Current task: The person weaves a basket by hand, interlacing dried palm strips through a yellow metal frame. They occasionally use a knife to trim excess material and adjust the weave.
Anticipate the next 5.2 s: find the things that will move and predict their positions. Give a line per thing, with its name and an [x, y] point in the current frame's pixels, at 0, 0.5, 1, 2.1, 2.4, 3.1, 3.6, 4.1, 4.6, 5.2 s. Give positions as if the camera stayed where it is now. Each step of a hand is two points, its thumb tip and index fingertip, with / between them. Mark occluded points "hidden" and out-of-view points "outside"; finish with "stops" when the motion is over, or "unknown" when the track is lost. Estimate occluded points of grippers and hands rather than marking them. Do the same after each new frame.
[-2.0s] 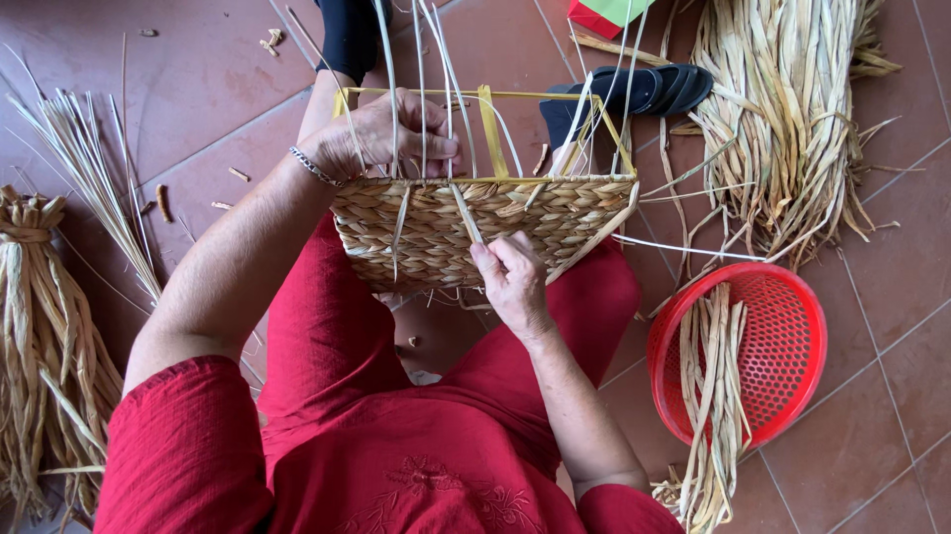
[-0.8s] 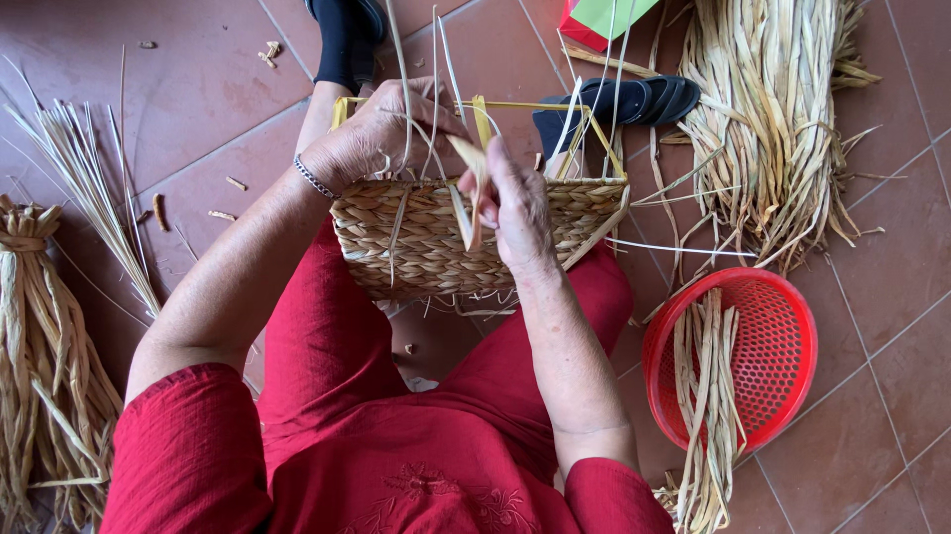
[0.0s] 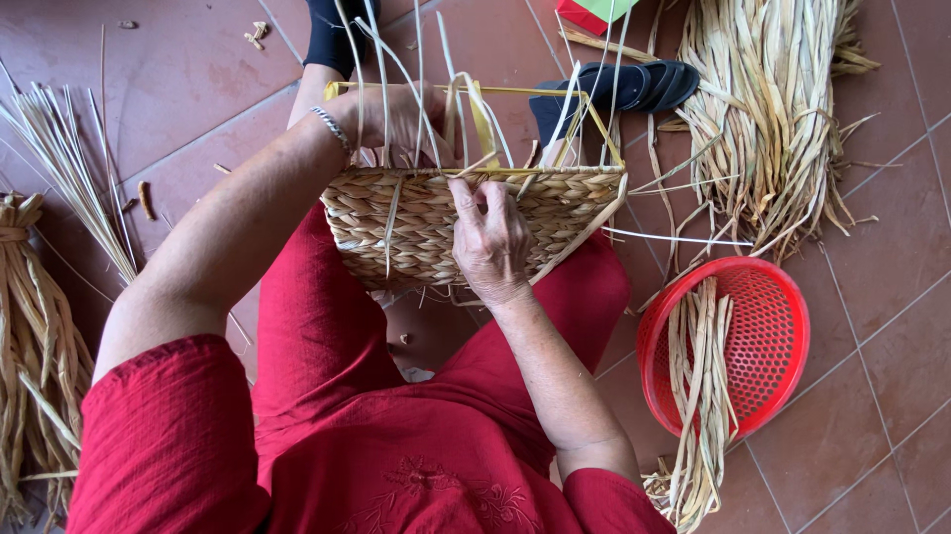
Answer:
dried palm weaving strip: [473, 119] [439, 133] [469, 241] [499, 265] [572, 217] [463, 168] [435, 128] [456, 141] [443, 145] [505, 236]
left hand: [457, 172]/[462, 160] [443, 166]/[455, 150] [440, 156]/[460, 156] [448, 178]/[448, 169] [427, 144]/[449, 140] [439, 148]/[446, 135] [459, 146]/[461, 144] [459, 177]/[468, 166] [461, 160]/[474, 157] [450, 173]/[470, 170]
right hand: [469, 209]/[454, 176] [456, 186]/[464, 179] [488, 308]/[492, 309] [490, 252]/[495, 253] [576, 223]/[568, 210] [492, 129]/[473, 164] [483, 209]/[476, 183] [483, 223]/[473, 189] [477, 205]/[490, 193] [544, 282]/[553, 285]

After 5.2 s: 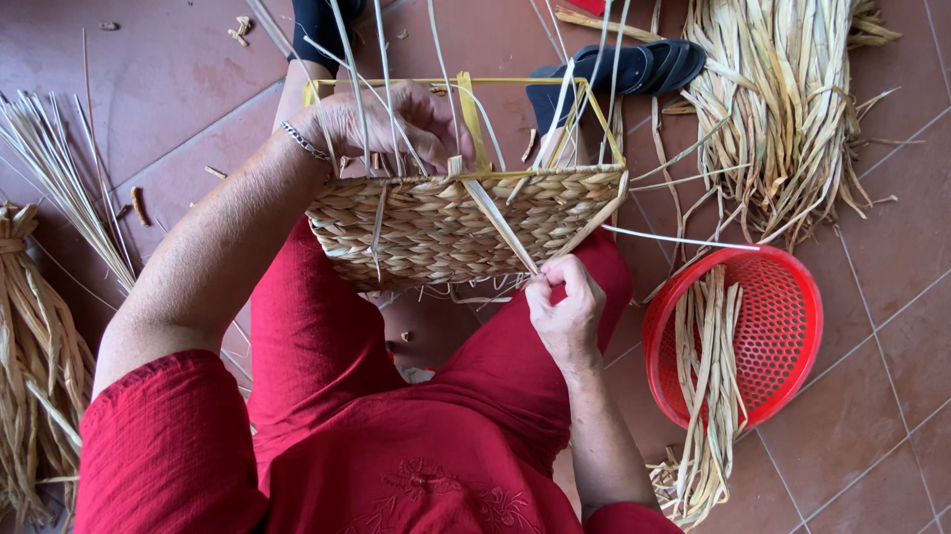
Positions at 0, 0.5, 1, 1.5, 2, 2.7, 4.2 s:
dried palm weaving strip: [502, 228] [512, 224] [476, 222] [507, 203] [471, 133] [456, 138] [502, 234]
left hand: [443, 166]/[464, 162] [459, 160]/[463, 158] [459, 149]/[458, 157] [462, 114]/[472, 97] [462, 124]/[472, 107] [461, 159]/[460, 146] [451, 166]/[462, 161]
right hand: [544, 275]/[553, 278] [534, 258]/[551, 234] [483, 249]/[497, 261] [547, 202]/[537, 190] [517, 126]/[496, 141] [485, 212]/[479, 181] [540, 300]/[543, 292]

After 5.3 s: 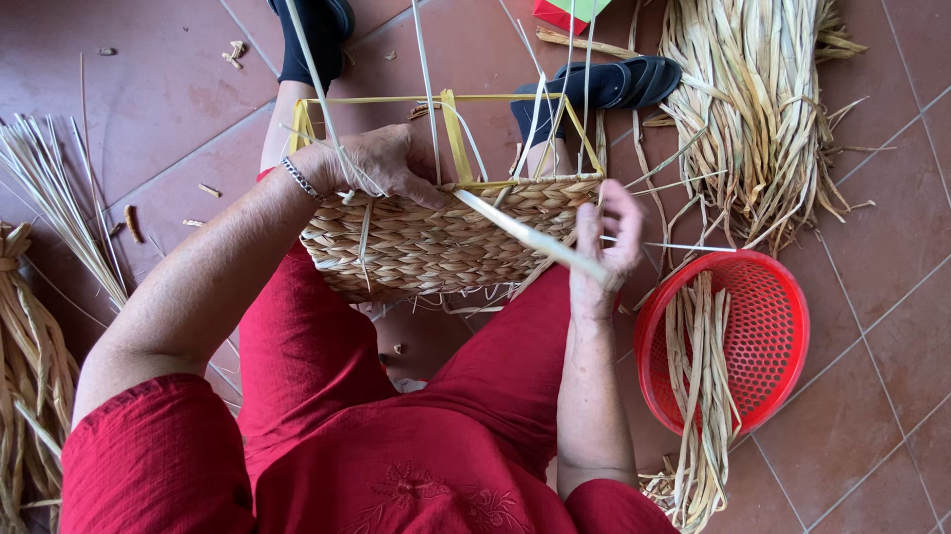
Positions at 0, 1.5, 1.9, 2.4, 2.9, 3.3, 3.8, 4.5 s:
woven basket on yellow metal frame: [452, 205] [430, 232] [432, 225] [433, 231] [451, 211] [449, 210] [460, 213] [450, 204]
dried palm weaving strip: [532, 237] [449, 263] [462, 226] hidden hidden hidden hidden hidden
left hand: [438, 209]/[441, 198] [448, 209]/[447, 204] [457, 173]/[459, 182] [455, 163]/[468, 165] [484, 118]/[492, 132] [310, 168]/[325, 163] [307, 236]/[333, 243] [299, 106]/[288, 121]
right hand: [583, 209]/[605, 186] [451, 298]/[455, 282] [452, 261]/[462, 239] [477, 260]/[541, 202] [460, 257]/[465, 257] [468, 231]/[484, 251] [482, 235]/[492, 192] [474, 229]/[479, 193]

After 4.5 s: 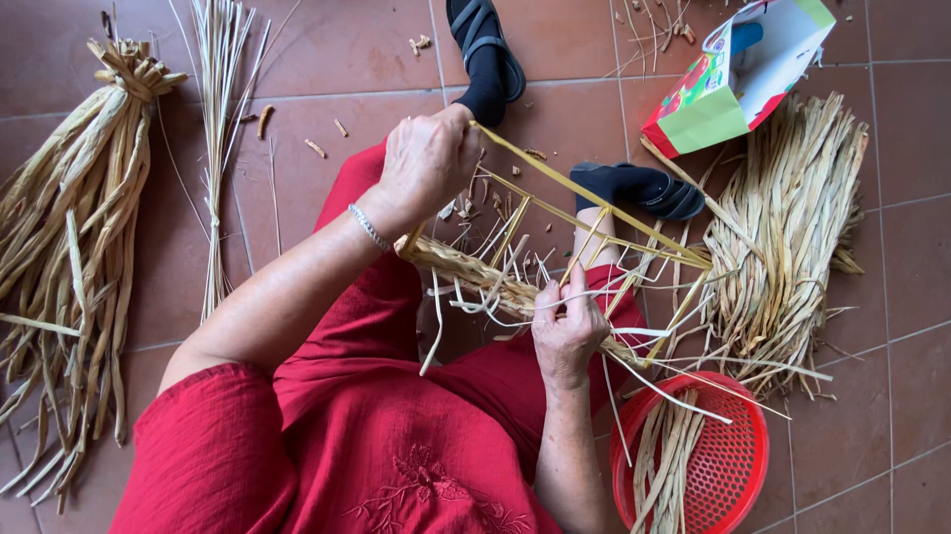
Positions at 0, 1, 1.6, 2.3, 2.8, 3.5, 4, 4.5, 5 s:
woven basket on yellow metal frame: [550, 255] [569, 235] [566, 264] [524, 291] [514, 247] [557, 255] [560, 257] [567, 262] [567, 262]
dark metal scissors: hidden hidden hidden [513, 426] [519, 414] [538, 380] [532, 374] [549, 405] [590, 445]
left hand: [477, 131]/[460, 137] [458, 177]/[454, 172] [414, 215]/[408, 176] [412, 288]/[424, 283] [418, 237]/[426, 231] [482, 273]/[490, 260] [503, 292]/[507, 287] [468, 241]/[482, 244] [400, 358]/[417, 368]
right hand: [554, 283]/[576, 258] [580, 240]/[585, 228] [540, 352]/[547, 348] [505, 429]/[515, 433] [533, 413]/[535, 416] [520, 429]/[556, 355] [522, 420]/[543, 339] [533, 459]/[556, 386] [596, 476]/[569, 413]

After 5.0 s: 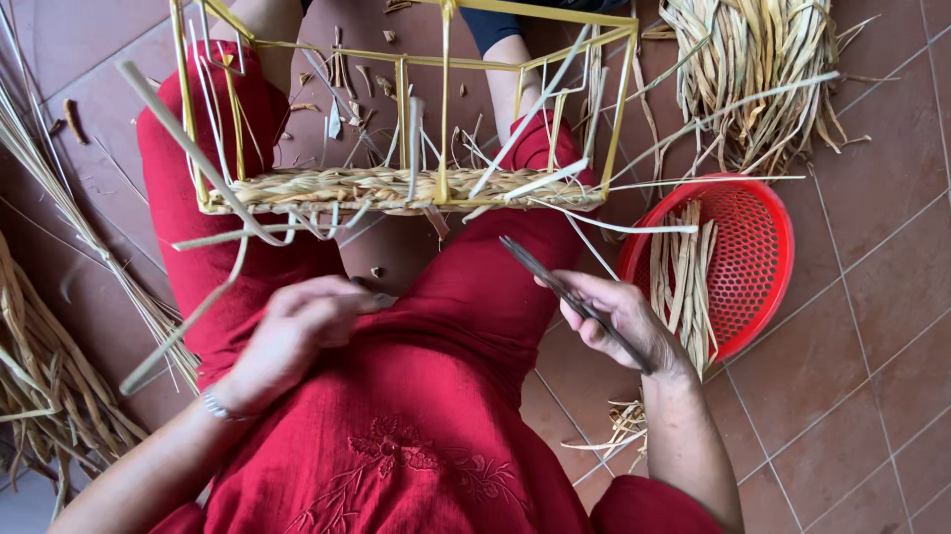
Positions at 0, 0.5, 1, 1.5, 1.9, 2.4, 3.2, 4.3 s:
woven basket on yellow metal frame: [409, 131] [404, 128] [401, 128] [403, 130] [402, 130] [411, 124] [411, 124] [410, 111]
dark metal scissors: [572, 301] [554, 272] [539, 259] [534, 258] [528, 261] [540, 276] hidden hidden
left hand: [344, 298]/[370, 299] [440, 211]/[446, 219] [436, 226]/[441, 232] [434, 230]/[437, 233] [434, 230]/[435, 233] [442, 250]/[448, 259] [349, 168]/[380, 109] [390, 165]/[422, 138]
right hand: [580, 332]/[548, 277] [562, 297]/[528, 249] [547, 278]/[509, 244] [541, 277]/[500, 237] [522, 278]/[499, 238] [550, 298]/[513, 260] [550, 276]/[555, 269] [518, 289]/[516, 278]

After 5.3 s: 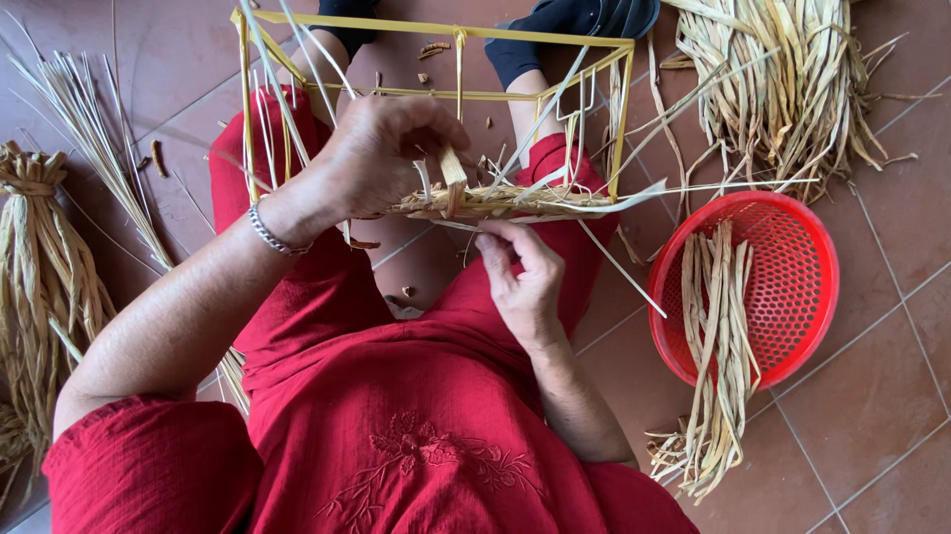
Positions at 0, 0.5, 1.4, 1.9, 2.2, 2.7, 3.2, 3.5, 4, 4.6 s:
dried palm weaving strip: [452, 171] [457, 184] [470, 201] [459, 250] [466, 237] [485, 232] [530, 252] [483, 197] [447, 187] [480, 180]
left hand: [446, 169]/[461, 147] [455, 190]/[474, 178] [475, 182]/[483, 190] [407, 228]/[441, 191] [447, 217]/[448, 195] [452, 208]/[463, 186] [414, 213]/[388, 148] [470, 252]/[499, 219] [435, 169]/[449, 158] [477, 171]/[492, 166]
right hand: [484, 236]/[486, 221] [467, 240]/[474, 209] [466, 223]/[485, 219] [444, 286]/[458, 286] [465, 241]/[472, 231] [487, 249]/[490, 260] [524, 265]/[520, 253] [492, 239]/[497, 249] [480, 202]/[500, 163] [522, 232]/[528, 199]

